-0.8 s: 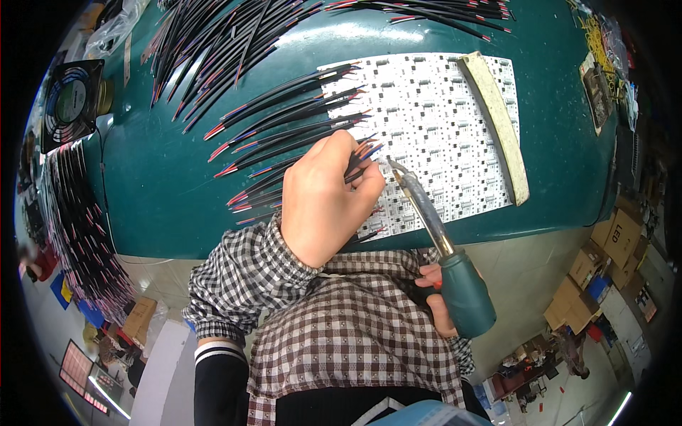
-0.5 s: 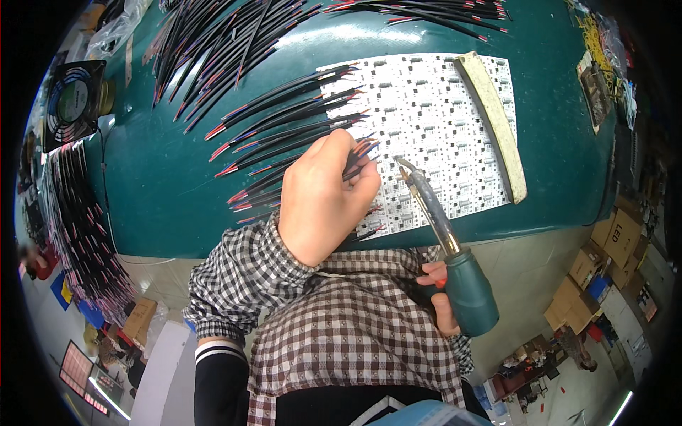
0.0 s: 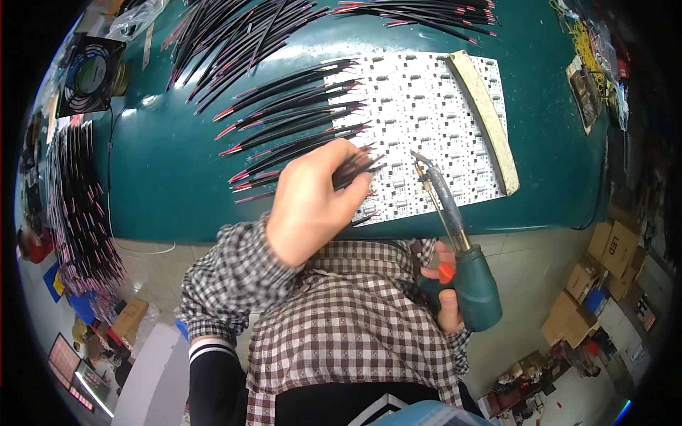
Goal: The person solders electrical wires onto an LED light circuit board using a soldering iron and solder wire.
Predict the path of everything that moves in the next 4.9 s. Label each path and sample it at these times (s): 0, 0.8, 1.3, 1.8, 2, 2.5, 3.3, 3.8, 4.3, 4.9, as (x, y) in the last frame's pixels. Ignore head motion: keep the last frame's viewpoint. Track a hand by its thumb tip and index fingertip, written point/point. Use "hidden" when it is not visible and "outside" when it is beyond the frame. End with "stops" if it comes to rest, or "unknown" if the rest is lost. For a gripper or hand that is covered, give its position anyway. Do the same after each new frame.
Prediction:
green-handled soldering gun: (467, 262) (447, 267) (444, 270) (452, 270) (452, 268) (447, 265) (465, 267) (465, 267) (448, 266) (445, 267)
small bunch of black wires: (352, 170) (357, 168) (357, 168) (358, 167) (362, 175) (365, 176) (353, 157) (356, 182) (360, 179) (364, 180)
left hand: (364, 174)/(357, 162) (363, 180)/(349, 177) (361, 178)/(348, 175) (362, 177)/(351, 174) (367, 180)/(353, 178) (368, 176)/(354, 177) (356, 174)/(360, 163) (362, 187)/(353, 184) (366, 183)/(356, 181) (368, 185)/(359, 181)
right hand: (431, 296)/(457, 249) (408, 298)/(440, 254) (413, 295)/(429, 271) (420, 297)/(444, 259) (414, 299)/(443, 257) (411, 294)/(441, 253) (425, 303)/(450, 256) (431, 298)/(449, 261) (411, 299)/(438, 256) (408, 296)/(432, 262)

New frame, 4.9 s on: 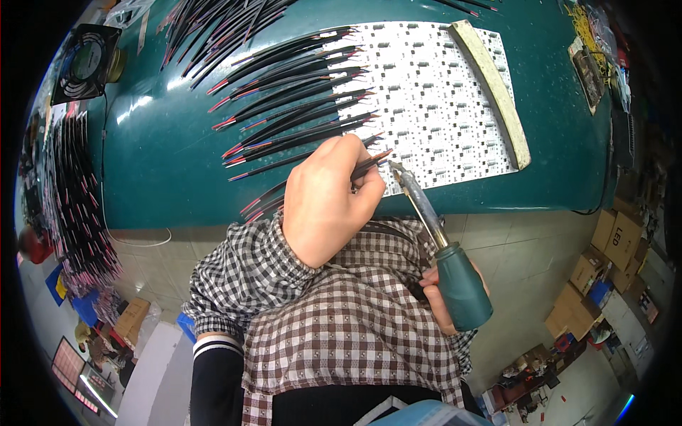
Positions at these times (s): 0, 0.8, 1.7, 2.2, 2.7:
green-handled soldering gun: (451, 259) (459, 263) (456, 256) (462, 262) (468, 259)
small bunch of black wires: (364, 166) (368, 162) (376, 169) (377, 166) (388, 182)
left hand: (369, 171)/(359, 167) (370, 168)/(359, 164) (377, 171)/(364, 166) (376, 169)/(363, 167) (361, 185)/(381, 166)
right hand: (412, 289)/(437, 254) (418, 293)/(443, 255) (416, 287)/(446, 244) (422, 292)/(452, 248) (432, 296)/(457, 246)

